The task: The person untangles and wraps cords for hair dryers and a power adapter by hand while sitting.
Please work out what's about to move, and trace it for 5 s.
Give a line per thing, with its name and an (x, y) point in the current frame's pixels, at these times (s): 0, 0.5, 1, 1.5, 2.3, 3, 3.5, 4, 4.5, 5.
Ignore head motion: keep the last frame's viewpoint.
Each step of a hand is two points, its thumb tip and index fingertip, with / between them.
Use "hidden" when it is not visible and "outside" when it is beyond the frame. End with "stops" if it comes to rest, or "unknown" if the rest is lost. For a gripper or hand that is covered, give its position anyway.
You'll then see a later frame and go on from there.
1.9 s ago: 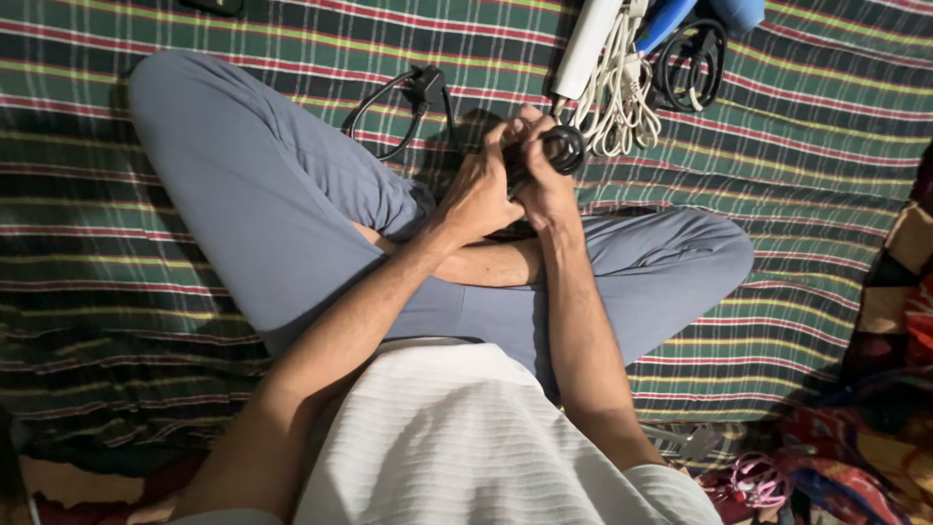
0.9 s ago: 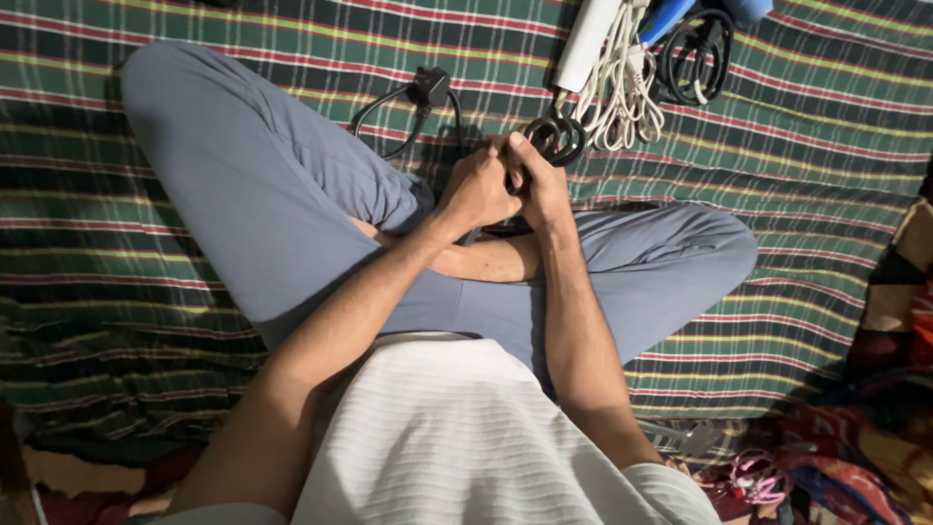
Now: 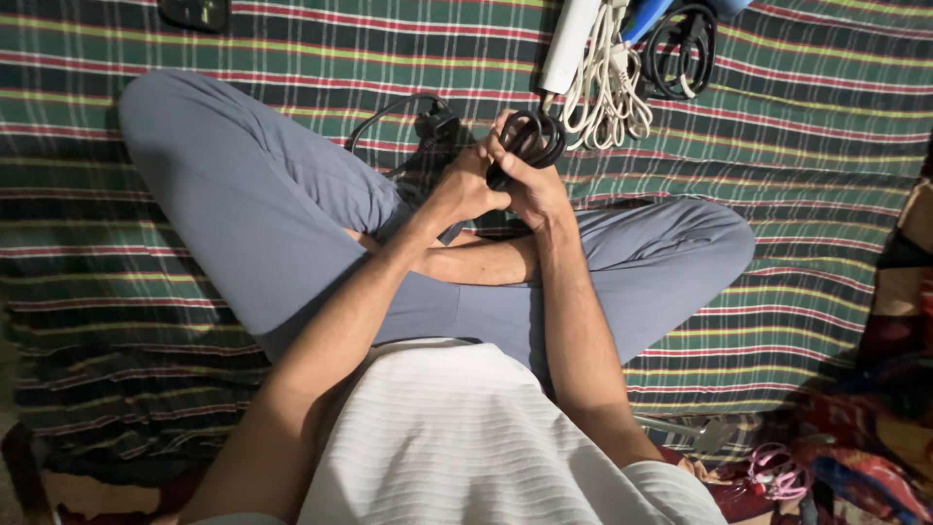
black power cord with plug: (519, 147) (524, 151) (521, 156) (522, 149) (526, 141) (514, 154) (514, 152) (512, 155) (537, 150) (581, 149)
left hand: (504, 198)/(502, 166) (496, 190)/(489, 178) (502, 167)/(493, 176) (505, 174)/(500, 154) (504, 169)/(495, 172) (499, 176)/(511, 138) (507, 163)/(505, 144) (510, 167)/(520, 150) (520, 174)/(512, 135) (470, 147)/(466, 131)
right hand: (501, 159)/(504, 131) (493, 141)/(516, 149) (490, 134)/(503, 152) (494, 132)/(499, 132) (490, 141)/(519, 143) (479, 159)/(486, 158) (476, 145)/(482, 141) (473, 155)/(468, 152) (523, 128)/(531, 125) (577, 125)/(589, 119)

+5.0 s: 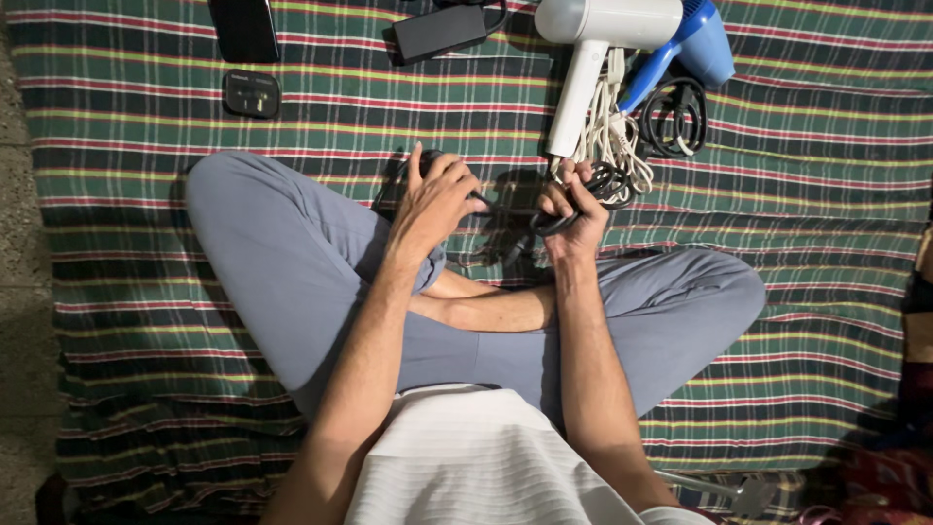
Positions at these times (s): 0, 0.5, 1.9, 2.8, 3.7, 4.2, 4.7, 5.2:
black power cord with plug: (580, 200) (588, 200) (552, 197) (549, 202) (541, 205) (479, 208) (471, 208) (467, 204)
left hand: (479, 203)/(475, 189) (468, 209)/(468, 207) (535, 180)/(527, 186) (504, 250)/(526, 210) (446, 223)/(443, 227) (464, 199)/(471, 160) (446, 193)/(461, 173) (454, 213)/(474, 181)
right hand: (574, 180)/(585, 174) (596, 180)/(592, 177) (523, 194)/(521, 201) (554, 183)/(542, 170) (512, 216)/(516, 201) (474, 222)/(483, 193) (481, 219)/(486, 192) (484, 217)/(490, 194)

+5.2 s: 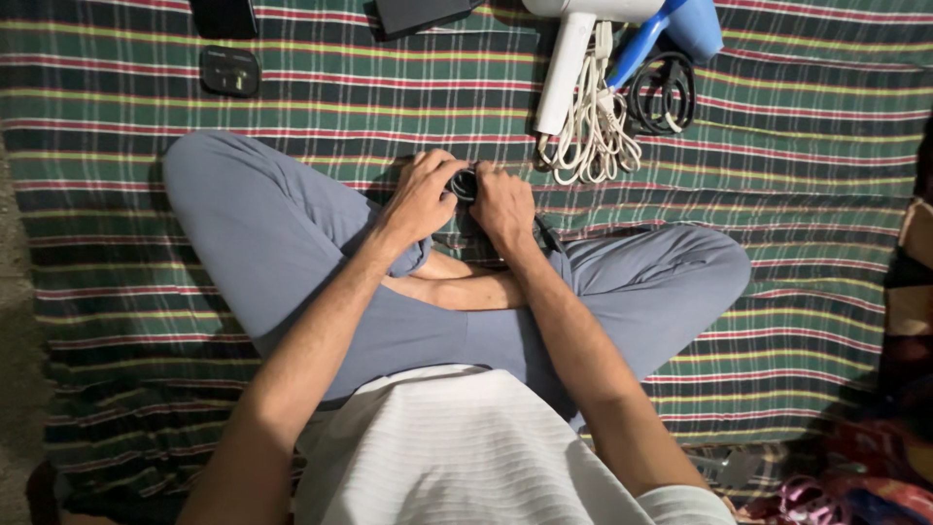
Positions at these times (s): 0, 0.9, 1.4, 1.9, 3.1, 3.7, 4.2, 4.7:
black power cord with plug: (462, 185) (472, 185) (473, 197) (473, 196) (511, 63) (508, 67) (506, 71) (511, 88)
left hand: (450, 194)/(470, 161) (470, 212)/(477, 165) (466, 208)/(465, 190) (462, 207)/(459, 186) (456, 168)/(437, 119) stops
right hand: (479, 199)/(485, 175) (496, 210)/(495, 173) (494, 215)/(492, 199) (484, 215)/(478, 185) (502, 89)/(556, 54) (520, 93)/(536, 34) (487, 94)/(536, 54) (616, 114)/(620, 95)

